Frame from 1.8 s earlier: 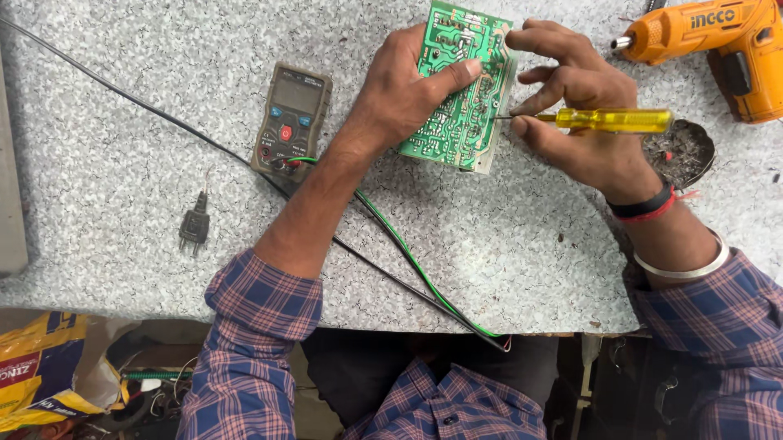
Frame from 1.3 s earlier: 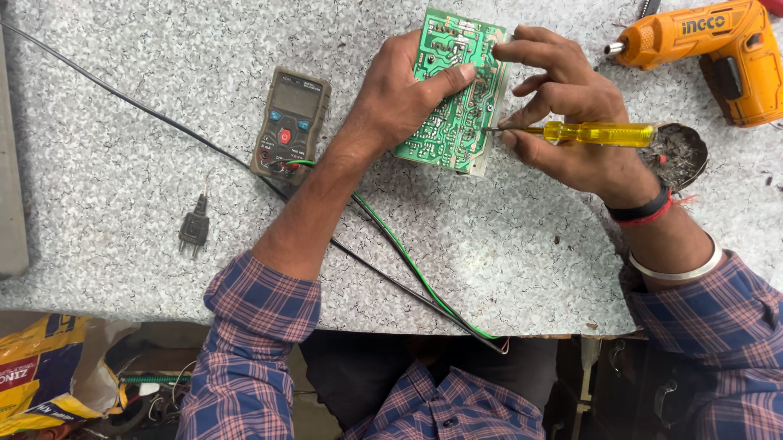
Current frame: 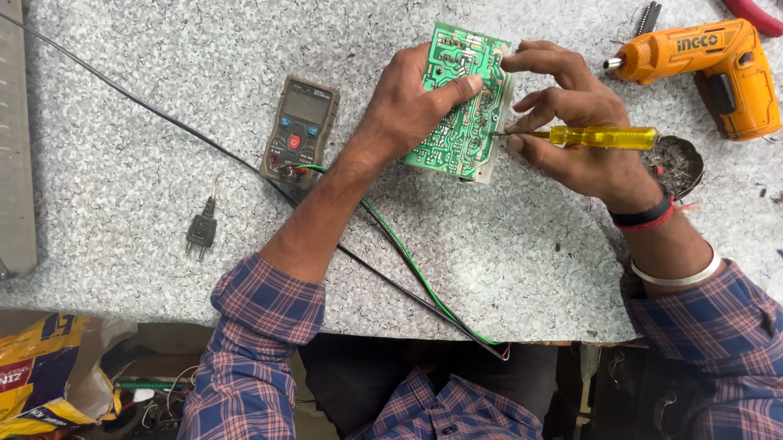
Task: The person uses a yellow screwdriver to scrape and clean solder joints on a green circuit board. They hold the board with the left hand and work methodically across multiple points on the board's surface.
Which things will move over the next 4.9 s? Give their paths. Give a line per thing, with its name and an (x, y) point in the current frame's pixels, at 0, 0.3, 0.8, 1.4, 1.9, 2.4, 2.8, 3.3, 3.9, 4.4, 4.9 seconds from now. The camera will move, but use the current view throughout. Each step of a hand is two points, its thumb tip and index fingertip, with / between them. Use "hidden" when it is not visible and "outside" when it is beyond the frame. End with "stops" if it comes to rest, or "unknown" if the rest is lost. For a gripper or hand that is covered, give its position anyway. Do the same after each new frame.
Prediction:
green circuit board: (460, 104) (460, 105) (457, 106) (456, 106) (459, 105) (458, 105) (460, 108) (458, 108) (478, 169) (477, 162) (482, 149)
yellow-handled screwdriver: (580, 137) (576, 142) (574, 145) (574, 145) (580, 137) (580, 133) (581, 131) (577, 130) (611, 102) (591, 99) (578, 105)
left hand: (474, 84)/(471, 77) (475, 83)/(470, 79) (472, 84)/(470, 78) (470, 84)/(468, 78) (472, 85)/(469, 82) (472, 84)/(470, 79) (477, 87)/(472, 78) (474, 86)/(469, 80) (494, 164)/(497, 135) (470, 133)/(469, 98) (463, 115)/(480, 80)
right hand: (509, 144)/(518, 135) (505, 155)/(515, 144) (506, 156)/(517, 144) (508, 149)/(518, 140) (510, 139)/(526, 126) (513, 142)/(526, 129) (509, 131)/(527, 122) (507, 129)/(520, 119) (549, 77)/(539, 61) (522, 107)/(521, 83) (523, 111)/(510, 102)

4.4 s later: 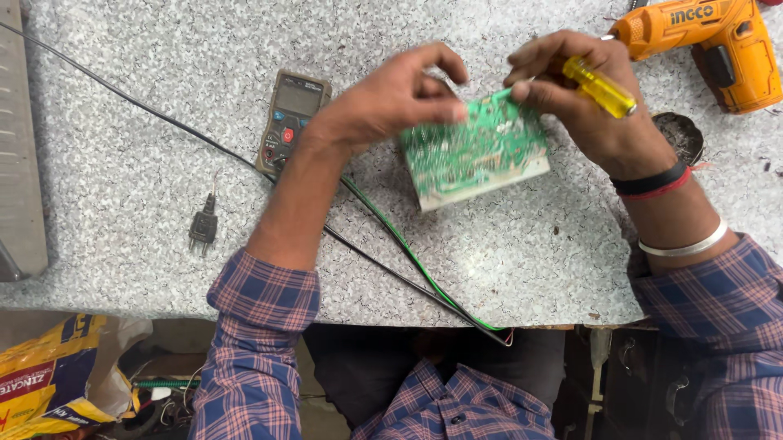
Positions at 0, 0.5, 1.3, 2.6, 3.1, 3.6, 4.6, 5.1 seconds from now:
green circuit board: (475, 149) (479, 136) (460, 199) (458, 210) (466, 215) (465, 198) (482, 201) (488, 221)
yellow-handled screwdriver: (587, 79) (574, 87) (555, 115) (555, 193) (550, 224) (557, 212) (543, 253) (535, 271)
left hand: (465, 120)/(464, 85) (458, 102)/(474, 66) (480, 130)/(478, 131) (450, 251)/(390, 184) (446, 226)/(423, 183) (447, 209)/(413, 157) (455, 207)/(439, 150) (461, 219)/(441, 160)
right hand: (517, 91)/(516, 67) (519, 95)/(506, 87) (510, 139)/(497, 145) (513, 187)/(515, 200) (518, 208)/(525, 217) (535, 183)/(521, 187) (498, 237)/(492, 219) (499, 252)/(491, 236)

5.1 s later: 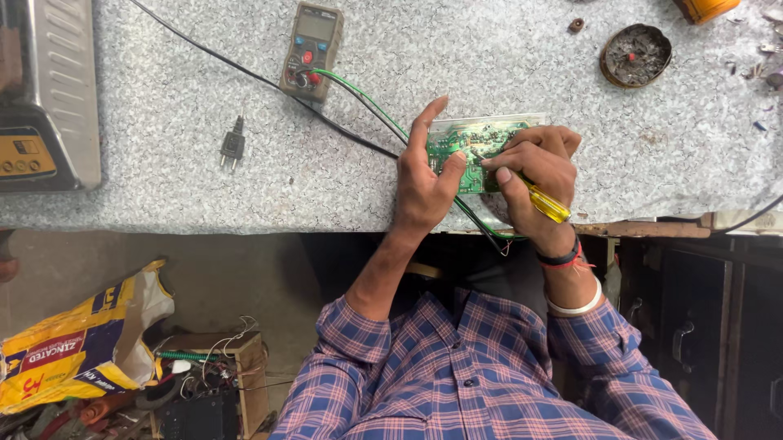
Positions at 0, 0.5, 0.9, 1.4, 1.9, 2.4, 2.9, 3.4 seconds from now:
left hand: (461, 153)/(442, 100) (462, 136)/(447, 108) (463, 136)/(448, 115) (463, 136)/(450, 115) (449, 126)/(450, 114) (437, 122)/(454, 105) (464, 155)/(455, 115) (465, 153)/(456, 116)
right hand: (496, 174)/(488, 163) (495, 180)/(486, 169) (493, 180)/(484, 171) (493, 182)/(487, 173) (494, 184)/(491, 174) (491, 180)/(494, 172) (510, 165)/(508, 147) (506, 163)/(498, 155)

